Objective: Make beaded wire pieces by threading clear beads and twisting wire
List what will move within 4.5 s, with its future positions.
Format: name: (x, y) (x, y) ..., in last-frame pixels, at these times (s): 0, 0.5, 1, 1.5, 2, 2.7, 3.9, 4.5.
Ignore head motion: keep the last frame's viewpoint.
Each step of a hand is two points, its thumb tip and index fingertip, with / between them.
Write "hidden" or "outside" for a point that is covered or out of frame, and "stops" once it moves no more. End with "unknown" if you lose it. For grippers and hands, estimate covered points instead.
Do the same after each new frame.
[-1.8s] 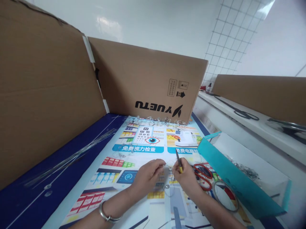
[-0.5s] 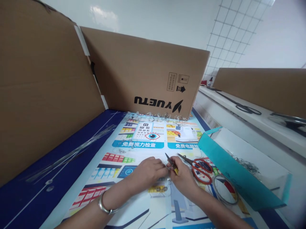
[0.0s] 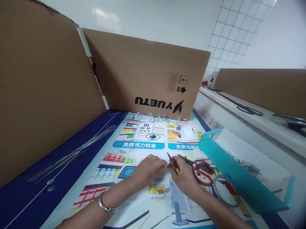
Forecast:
right hand: (174, 170)/(171, 164) (172, 172)/(168, 164) (172, 172)/(168, 163) (173, 170)/(170, 164) (179, 171)/(176, 171) (179, 170)/(176, 170) (177, 172)/(176, 170) (177, 173)/(177, 173)

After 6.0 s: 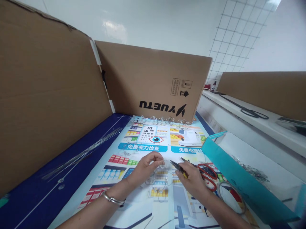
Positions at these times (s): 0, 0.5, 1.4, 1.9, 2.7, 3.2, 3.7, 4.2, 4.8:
yellow-handled pliers: (180, 169) (180, 170) (170, 176) (160, 170) (168, 172) (177, 173) (178, 172) (170, 170) (176, 168)
wire piece with clear beads: (160, 180) (159, 181) (146, 172) (141, 165) (145, 169) (152, 169) (153, 168) (151, 168) (153, 169)
left hand: (161, 160)/(163, 160) (162, 161)/(162, 161) (147, 147)/(148, 147) (137, 143)/(140, 144) (140, 146)/(144, 147) (144, 149)/(147, 150) (145, 147)/(147, 147) (144, 147)/(146, 147) (147, 150)/(149, 151)
right hand: (179, 171)/(177, 167) (178, 172)/(176, 168) (170, 180)/(173, 177) (160, 172)/(165, 171) (170, 175)/(174, 176) (178, 175)/(181, 176) (176, 174)/(181, 175) (170, 172)/(175, 172) (175, 170)/(180, 171)

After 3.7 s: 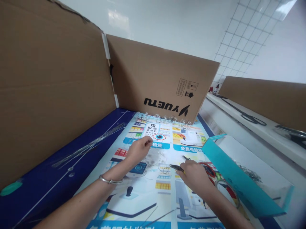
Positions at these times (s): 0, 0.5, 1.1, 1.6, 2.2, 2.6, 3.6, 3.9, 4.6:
yellow-handled pliers: (180, 169) (173, 166) (179, 165) (176, 163) (176, 163) (176, 163) (173, 160) stops
wire piece with clear beads: (158, 163) (155, 163) (157, 165) (156, 168) stops
left hand: (151, 144)/(153, 144) (150, 143)/(152, 144) (152, 146)/(154, 147) (157, 153)/(159, 155) (164, 160)/(166, 161) (161, 156)/(165, 159) (159, 151)/(162, 150) (159, 151)/(162, 151) (157, 150)/(160, 149)
right hand: (179, 170)/(183, 171) (173, 168)/(177, 169) (179, 166)/(183, 167) (176, 166)/(180, 167) (175, 165)/(178, 166) (174, 164)/(176, 166) (172, 161)/(174, 169) stops

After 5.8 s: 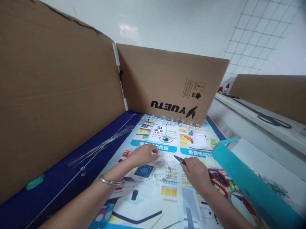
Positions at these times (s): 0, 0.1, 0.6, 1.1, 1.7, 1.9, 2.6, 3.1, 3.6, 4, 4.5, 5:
yellow-handled pliers: (183, 162) (182, 162) (180, 164) (179, 165) (179, 165) (179, 165) (179, 165) (179, 166) (176, 167) (177, 166) stops
wire piece with clear beads: (163, 172) (162, 173) (163, 175) (162, 177) stops
left hand: (157, 154)/(158, 154) (157, 159)/(157, 158) (160, 159)/(160, 161) (161, 160)/(160, 163) (162, 160)/(162, 162) (162, 161)/(163, 161) (162, 161)/(164, 162) (161, 160)/(162, 161) (160, 159)/(162, 160) (161, 159)/(163, 161) (166, 165)/(168, 165) (165, 161)/(165, 163)
right hand: (184, 165)/(184, 163) (183, 166)/(184, 163) (183, 166)/(182, 162) (184, 166)/(181, 162) stops

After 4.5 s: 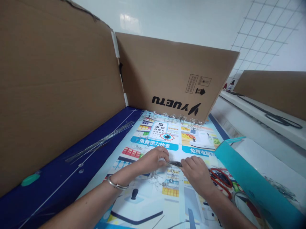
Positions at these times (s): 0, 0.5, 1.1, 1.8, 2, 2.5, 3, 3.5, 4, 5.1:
yellow-handled pliers: (180, 165) (182, 165) (178, 167) (178, 169) (179, 169) stops
wire piece with clear beads: (164, 177) (164, 177) (164, 177) (165, 179) (165, 180) (165, 180) (165, 182) stops
left hand: (167, 163)/(170, 163) (167, 159)/(167, 162) (168, 158)/(168, 159) (171, 159)/(168, 162) (171, 160)/(169, 162) (171, 160)/(168, 163) (172, 161)/(170, 164) stops
right hand: (183, 166)/(182, 163) (183, 167)/(182, 163) (180, 170)/(181, 170) (182, 171)/(181, 172) (183, 172)/(182, 173) (184, 172)/(184, 174) stops

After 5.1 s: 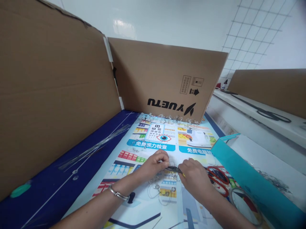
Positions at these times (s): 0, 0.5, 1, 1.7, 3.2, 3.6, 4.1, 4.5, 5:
left hand: (169, 162)/(169, 166) (169, 162)/(167, 166) (165, 161)/(165, 164) (163, 162)/(165, 166) (163, 162)/(163, 164) (163, 162)/(164, 165) (163, 162)/(164, 164) stops

